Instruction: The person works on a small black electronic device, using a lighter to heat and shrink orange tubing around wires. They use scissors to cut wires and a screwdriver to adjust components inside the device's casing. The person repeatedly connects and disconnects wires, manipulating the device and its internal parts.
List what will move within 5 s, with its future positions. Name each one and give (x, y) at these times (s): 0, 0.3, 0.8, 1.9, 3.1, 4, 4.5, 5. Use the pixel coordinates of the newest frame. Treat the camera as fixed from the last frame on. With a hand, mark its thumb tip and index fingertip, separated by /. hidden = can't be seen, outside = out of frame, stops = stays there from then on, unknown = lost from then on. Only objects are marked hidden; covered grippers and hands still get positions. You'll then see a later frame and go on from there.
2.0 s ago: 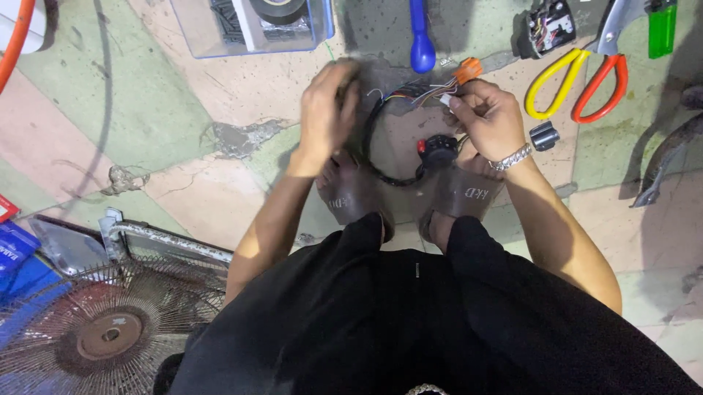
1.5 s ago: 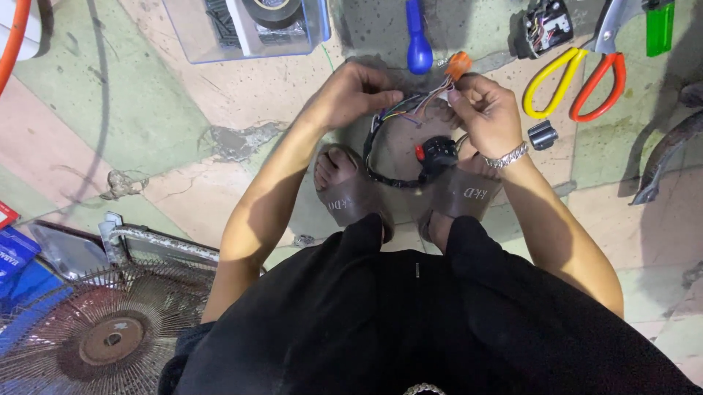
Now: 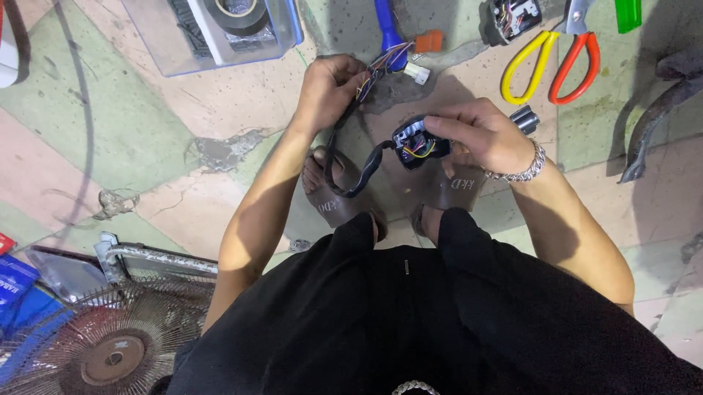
black handlebar switch with red button and wire harness: (421, 143) (428, 129) (455, 112) (456, 143) (455, 135) (452, 97) (465, 97) (474, 89)
left hand: (364, 78)/(365, 77) (384, 117)/(381, 102) (411, 150)/(399, 123) (359, 119)/(354, 98) (360, 96)/(354, 90) (360, 92)/(358, 85) (349, 90)/(346, 86) (372, 117)/(376, 99)
right hand: (434, 125)/(419, 132) (422, 137)/(419, 115) (437, 135)/(429, 103) (452, 160)/(444, 128) (460, 150)/(453, 133) (375, 100)/(376, 90) (382, 102)/(385, 105) (383, 109)/(385, 105)

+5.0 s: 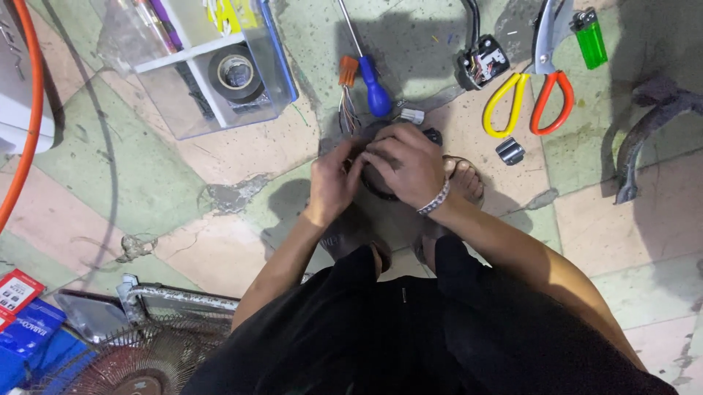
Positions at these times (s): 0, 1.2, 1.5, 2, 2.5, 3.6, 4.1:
black handlebar switch with red button and wire harness: (433, 137) (423, 155) stops
open black switch housing with white internals and cable: (483, 63) (423, 107) (423, 114) stops
left hand: (361, 157)/(364, 141) (395, 133)/(399, 124) (398, 131)/(400, 119) (401, 146)/(398, 139) (402, 150)/(398, 139) (403, 154)/(393, 144) (409, 156)/(402, 141)
right hand: (368, 151)/(370, 147) (409, 125)/(450, 98) (404, 136)/(448, 107) (420, 148)/(426, 121) (425, 138)/(423, 126) (426, 142)/(427, 128) (433, 146)/(435, 133)

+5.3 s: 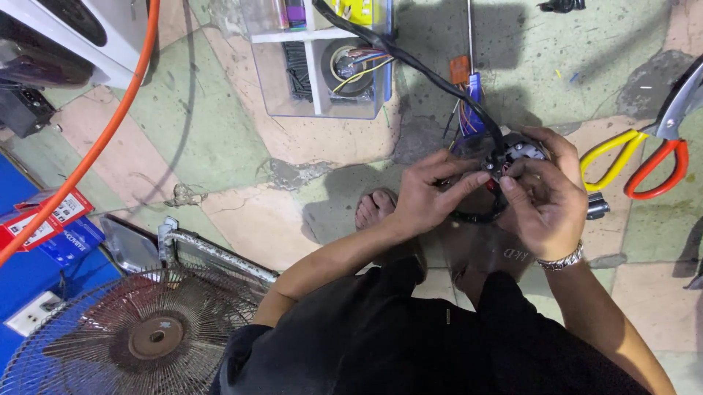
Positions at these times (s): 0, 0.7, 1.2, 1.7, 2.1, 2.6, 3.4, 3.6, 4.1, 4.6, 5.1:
open black switch housing with white internals and cable: (516, 156) (509, 151) (498, 150) (505, 153) (561, 130) (564, 130) (570, 128) stops
scissors with yellow and orange handles: (657, 134) (657, 134) (657, 134) (657, 134) (657, 134) (657, 134) (638, 141) (665, 164) (513, 210) (499, 207) (494, 209)
left hand: (481, 183)/(479, 166) (481, 179)/(478, 149) (482, 177)/(474, 147) (479, 184)/(471, 154) (429, 162)/(431, 150) (425, 158)/(424, 147) (423, 157)/(425, 144) (418, 154)/(411, 143) (423, 159)/(414, 146) (424, 161)/(415, 149) (423, 161)/(420, 151)
right hand: (507, 181)/(511, 173) (506, 182)/(509, 166) (501, 177)/(503, 172) (502, 177)/(512, 174) (548, 150)/(560, 149) (572, 146)/(606, 134) (594, 176)/(682, 138) (619, 194)/(673, 153) (487, 223)/(497, 196) (479, 226)/(485, 198) (475, 226)/(480, 199)

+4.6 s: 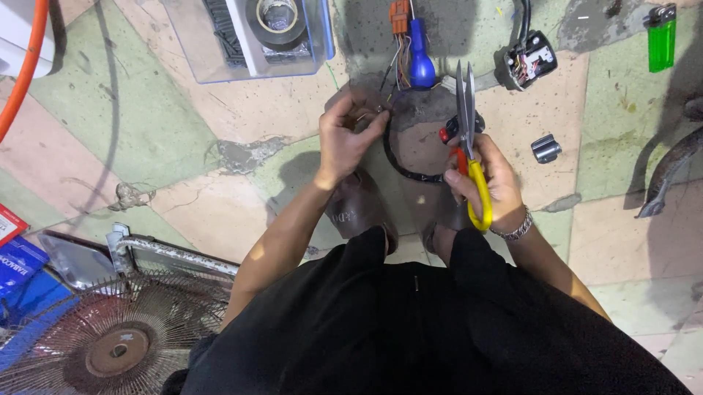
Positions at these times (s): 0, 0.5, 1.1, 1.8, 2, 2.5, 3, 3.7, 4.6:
black handlebar switch with red button and wire harness: (455, 128) (460, 125) (468, 123) (469, 123) (468, 123) (475, 117) stops
scissors with yellow and orange handles: (469, 154) (464, 157) (460, 158) (451, 166) stops
left hand: (387, 116)/(377, 105) (386, 116)/(382, 105) (394, 119)/(386, 99) (395, 121)/(384, 107) (394, 121)/(381, 110) (400, 128)/(395, 117) (409, 137)/(405, 126) (410, 139)/(403, 137) (406, 143)/(397, 142)
right hand: (451, 177)/(455, 147) (448, 178)/(450, 149) (444, 178)/(445, 151) (437, 185)/(442, 154) (433, 188)/(440, 153) (424, 185)/(446, 146) (426, 175)/(449, 147) (433, 170)/(450, 145) (454, 163)/(450, 144)

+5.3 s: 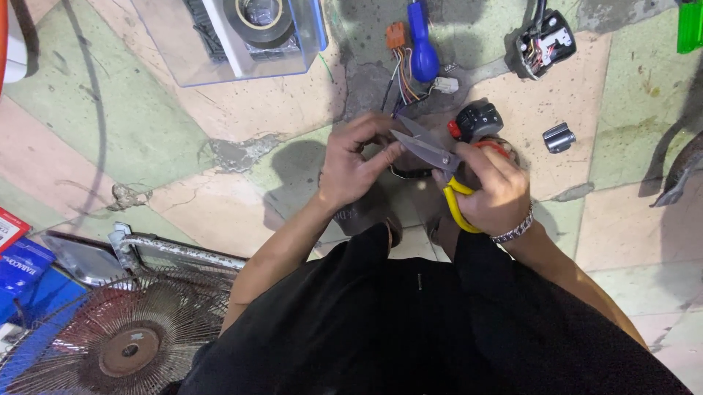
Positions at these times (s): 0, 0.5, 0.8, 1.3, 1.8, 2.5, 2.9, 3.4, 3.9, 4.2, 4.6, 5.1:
black handlebar switch with red button and wire harness: (477, 121) (470, 119) (468, 118) (469, 119) (470, 118) (471, 119) (470, 118) (462, 125) (471, 143) stops
open black switch housing with white internals and cable: (545, 45) (545, 45) (545, 45) (545, 45) (545, 45) (545, 45) (545, 45) (522, 74) (508, 109) (519, 131) (494, 146) (476, 160)
scissors with yellow and orange handles: (453, 168) (602, 101) (591, 91) stops
left hand: (405, 142)/(399, 136) (390, 132)/(387, 125) (387, 132)/(386, 125) (389, 130)/(385, 126) (389, 128)/(388, 119) (391, 127)/(387, 122) (390, 129)/(388, 120) (384, 131)/(380, 125) (457, 155)/(461, 131) (467, 173)/(474, 154) (447, 179)/(456, 153) (442, 152)/(449, 140)
right hand: (453, 164)/(458, 146) (580, 116)/(632, 84) (579, 109)/(640, 70) outside unknown

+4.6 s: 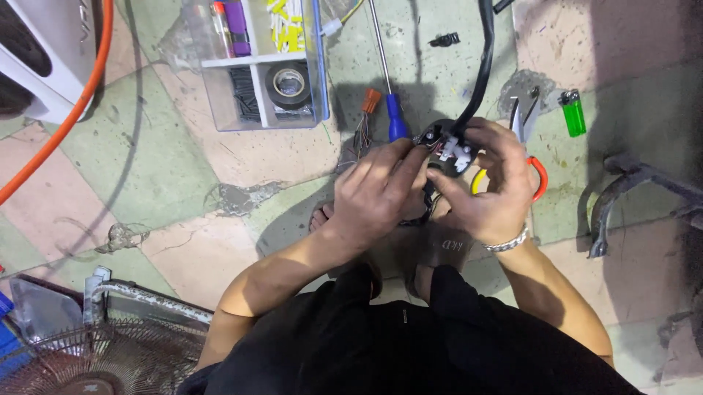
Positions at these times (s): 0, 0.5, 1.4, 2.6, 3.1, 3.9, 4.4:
black handlebar switch with red button and wire harness: (434, 167) (434, 167) (434, 167) (434, 167) (434, 167) (446, 162) (450, 163)
open black switch housing with white internals and cable: (448, 150) (438, 166) (440, 174) (503, 129) (503, 124) (519, 128) (519, 128)
left hand: (419, 163)/(424, 144) (415, 150)/(419, 143) (425, 163)/(430, 163) (344, 150)/(340, 139) (335, 151)/(336, 136) (357, 154)/(355, 151) (365, 131)/(370, 123)
right hand: (429, 168)/(474, 132) (478, 147)/(467, 127) (481, 144)/(453, 148) (532, 92)/(524, 98) (516, 97)/(539, 76) (378, 154)/(380, 153) (389, 158)/(386, 155)

